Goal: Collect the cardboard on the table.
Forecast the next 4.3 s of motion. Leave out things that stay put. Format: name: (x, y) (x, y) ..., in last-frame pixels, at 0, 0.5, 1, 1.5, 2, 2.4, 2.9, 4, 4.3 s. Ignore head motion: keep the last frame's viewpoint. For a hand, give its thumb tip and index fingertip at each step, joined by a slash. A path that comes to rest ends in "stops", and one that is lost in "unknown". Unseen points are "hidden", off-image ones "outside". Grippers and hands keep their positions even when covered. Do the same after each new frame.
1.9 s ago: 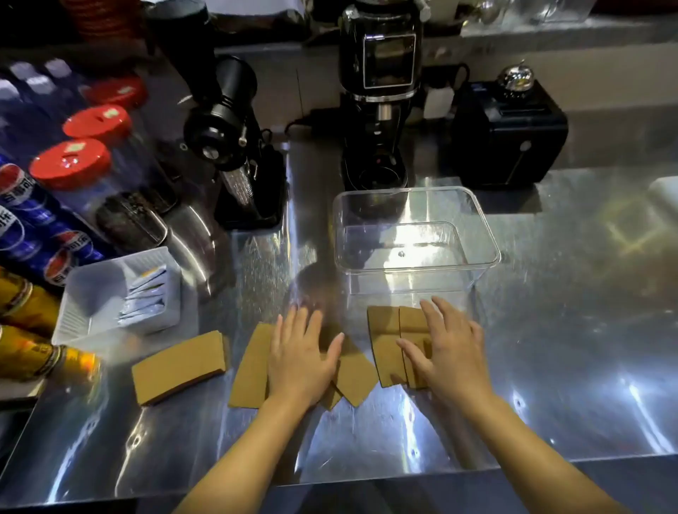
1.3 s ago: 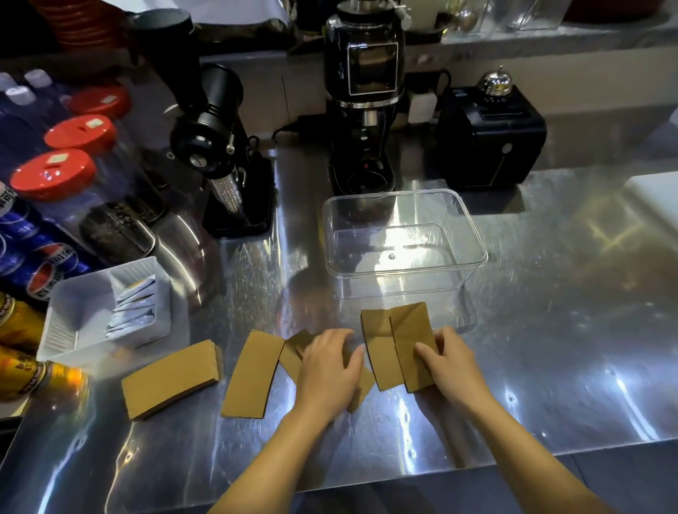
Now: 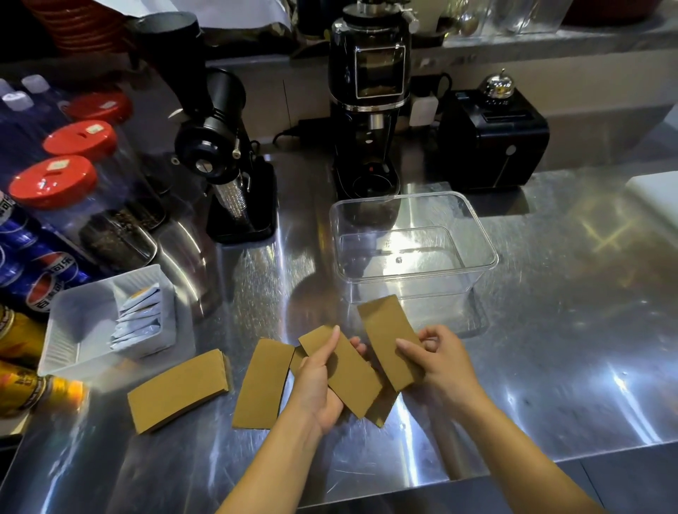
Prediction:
brown cardboard sleeve: (391, 341) (322, 360) (276, 373) (290, 373) hidden hidden hidden hidden hidden
brown cardboard sleeve: (382, 405) (382, 405) (336, 369) (314, 372) (274, 388) (236, 391) (236, 390) (241, 390) hidden
brown cardboard sleeve: (298, 361) (298, 361) (298, 361) (298, 361) (298, 361) (322, 375) (322, 371) (307, 349) (263, 373)
left hand: (346, 329)/(363, 339) (320, 336)/(336, 327) (275, 341)/(285, 337) (305, 341)/(332, 344) (296, 358)/(311, 351) (258, 349)/(269, 348) (254, 351)/(264, 346) (264, 342)/(291, 347) (270, 356)/(285, 349)
right hand: (395, 341)/(413, 341) (357, 348)/(366, 353) (334, 391)/(362, 356) (329, 351)/(342, 340) (331, 349)/(336, 352) (323, 399)/(354, 366) (320, 396)/(354, 365) (303, 358)/(306, 354) (264, 377)/(275, 372)

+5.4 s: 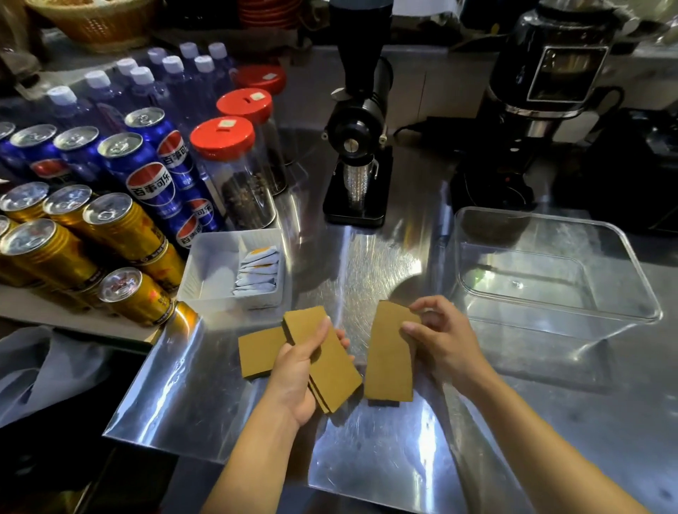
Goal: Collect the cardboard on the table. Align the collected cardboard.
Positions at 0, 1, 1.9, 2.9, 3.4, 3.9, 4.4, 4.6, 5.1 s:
stack of brown cardboard sleeves: (265, 351) (265, 351) (265, 351) (265, 351) (275, 352) (281, 350) (314, 345) (320, 351) (326, 354)
brown cardboard sleeve: (391, 351) (397, 343) (400, 352) (298, 327) (276, 345) (282, 346) hidden hidden hidden
left hand: (334, 322)/(344, 333) (386, 340)/(369, 337) (367, 323)/(384, 328) (277, 318)/(268, 312) (256, 336)/(242, 338) (279, 345)/(267, 346) (310, 364)/(291, 337) (315, 355)/(295, 329) (287, 329)/(305, 337)
right hand: (401, 325)/(409, 312) (414, 340)/(425, 327) (424, 332)/(420, 339) (315, 316)/(326, 298) (292, 328)/(307, 315) (296, 331)/(316, 314) (338, 356)/(336, 326) (336, 346)/(336, 327) (351, 313)/(349, 336)

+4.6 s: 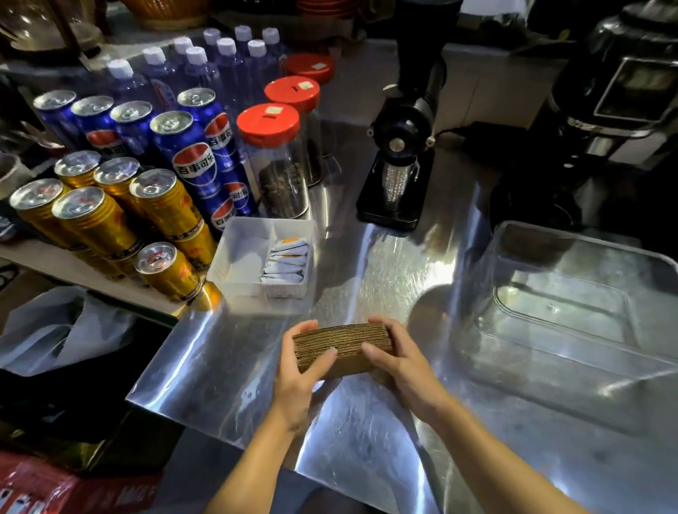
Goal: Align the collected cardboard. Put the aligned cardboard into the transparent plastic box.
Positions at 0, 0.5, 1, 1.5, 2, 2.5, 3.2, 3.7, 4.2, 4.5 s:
stack of brown cardboard sleeves: (343, 350) (350, 354) (362, 363) (360, 373) (356, 372) (367, 372) (389, 341) (563, 267) (607, 260) (589, 267)
left hand: (337, 352)/(319, 323) (312, 323)/(329, 333) (325, 334)/(341, 343) (336, 343)/(337, 341) (339, 393)/(325, 347) (337, 389)/(329, 366) (356, 352)/(344, 327) (504, 266)/(494, 246) (553, 242)/(538, 243) (543, 258)/(538, 266)
right hand: (358, 347)/(361, 327) (377, 316)/(374, 338) (389, 329)/(384, 352) (394, 334)/(388, 356) (393, 334)/(386, 353) (374, 377)/(383, 344) (426, 358)/(437, 327) (588, 286)/(624, 280) (611, 281)/(633, 284) (596, 283)/(614, 284)

